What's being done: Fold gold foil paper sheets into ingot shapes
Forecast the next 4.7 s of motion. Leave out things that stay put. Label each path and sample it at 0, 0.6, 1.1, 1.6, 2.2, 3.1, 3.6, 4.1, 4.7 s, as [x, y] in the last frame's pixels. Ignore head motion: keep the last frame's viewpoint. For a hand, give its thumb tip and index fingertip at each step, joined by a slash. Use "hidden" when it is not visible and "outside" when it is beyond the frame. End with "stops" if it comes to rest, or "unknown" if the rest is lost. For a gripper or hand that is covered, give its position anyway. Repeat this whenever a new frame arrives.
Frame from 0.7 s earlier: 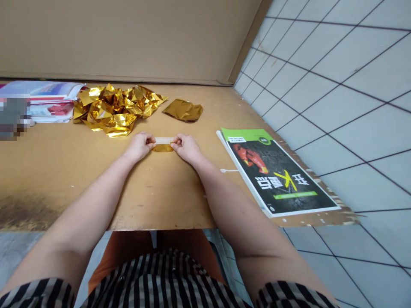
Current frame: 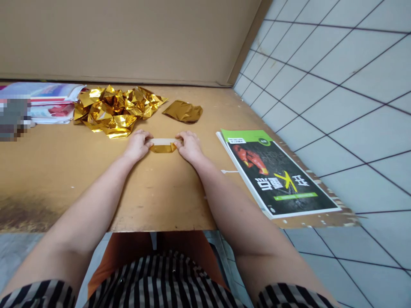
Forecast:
left hand: [150, 144]/[153, 140] [150, 144]/[150, 141] [150, 144]/[153, 140] [148, 147]/[154, 150] [174, 161]/[175, 146] [158, 160]/[154, 145] [157, 161]/[154, 145] [168, 160]/[167, 146] [155, 154]/[156, 152]
right hand: [175, 142]/[172, 139] [174, 142]/[172, 140] [175, 143]/[170, 143] [179, 148]/[170, 151] [174, 152]/[163, 144] [173, 154]/[162, 149] [164, 154]/[159, 145] [174, 153]/[167, 146] [174, 152]/[169, 153]

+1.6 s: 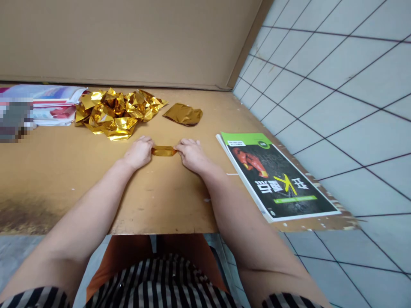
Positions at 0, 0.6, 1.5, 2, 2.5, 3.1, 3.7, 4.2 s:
left hand: [149, 149]/[154, 152] [175, 163]/[175, 148] [158, 163]/[154, 147] [158, 163]/[154, 147] [168, 163]/[167, 149] [155, 156]/[156, 154] [158, 153]/[159, 155] [159, 154]/[157, 156]
right hand: [180, 150]/[171, 153] [174, 154]/[163, 146] [173, 157]/[162, 152] [164, 156]/[159, 147] [175, 155]/[167, 149] [175, 155]/[169, 155] [163, 156]/[156, 149] [165, 157]/[159, 150]

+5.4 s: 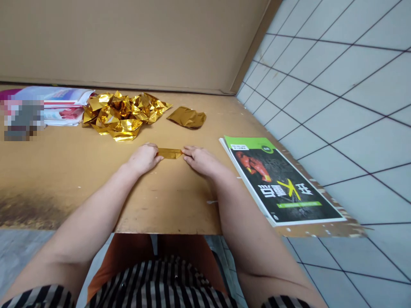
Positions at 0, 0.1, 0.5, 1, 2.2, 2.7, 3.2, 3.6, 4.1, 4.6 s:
left hand: [160, 157]/[156, 159] [159, 157]/[156, 158] [167, 158]/[170, 157] [166, 158]/[166, 160] [161, 149]/[161, 152] [156, 149]/[160, 146] [160, 151]/[166, 155] [166, 154]/[167, 156] [167, 152]/[164, 154] [163, 152]/[164, 153]
right hand: [183, 155]/[176, 154] [184, 155]/[178, 154] [183, 156]/[179, 155] [175, 158]/[172, 150] [178, 146]/[176, 152] [179, 147]/[174, 145] [175, 150]/[168, 152] [169, 152]/[164, 151] stops

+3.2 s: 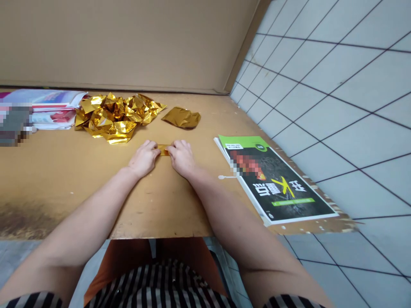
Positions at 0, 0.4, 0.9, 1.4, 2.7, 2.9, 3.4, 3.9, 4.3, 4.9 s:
left hand: [155, 152]/[160, 157] [160, 155]/[162, 158] [162, 153]/[159, 155] [158, 153]/[159, 155] [146, 154]/[145, 154] [145, 153]/[146, 153] [152, 157]/[163, 155] [161, 156]/[163, 155] [170, 163]/[164, 148] [165, 168]/[158, 148]
right hand: [169, 151]/[163, 153] [164, 154]/[159, 153] [166, 153]/[161, 151] [165, 153]/[161, 151] [184, 154]/[178, 151] [184, 154]/[178, 152] [174, 154]/[165, 149] [162, 159]/[164, 146] [162, 160]/[165, 147] [151, 159]/[154, 146]

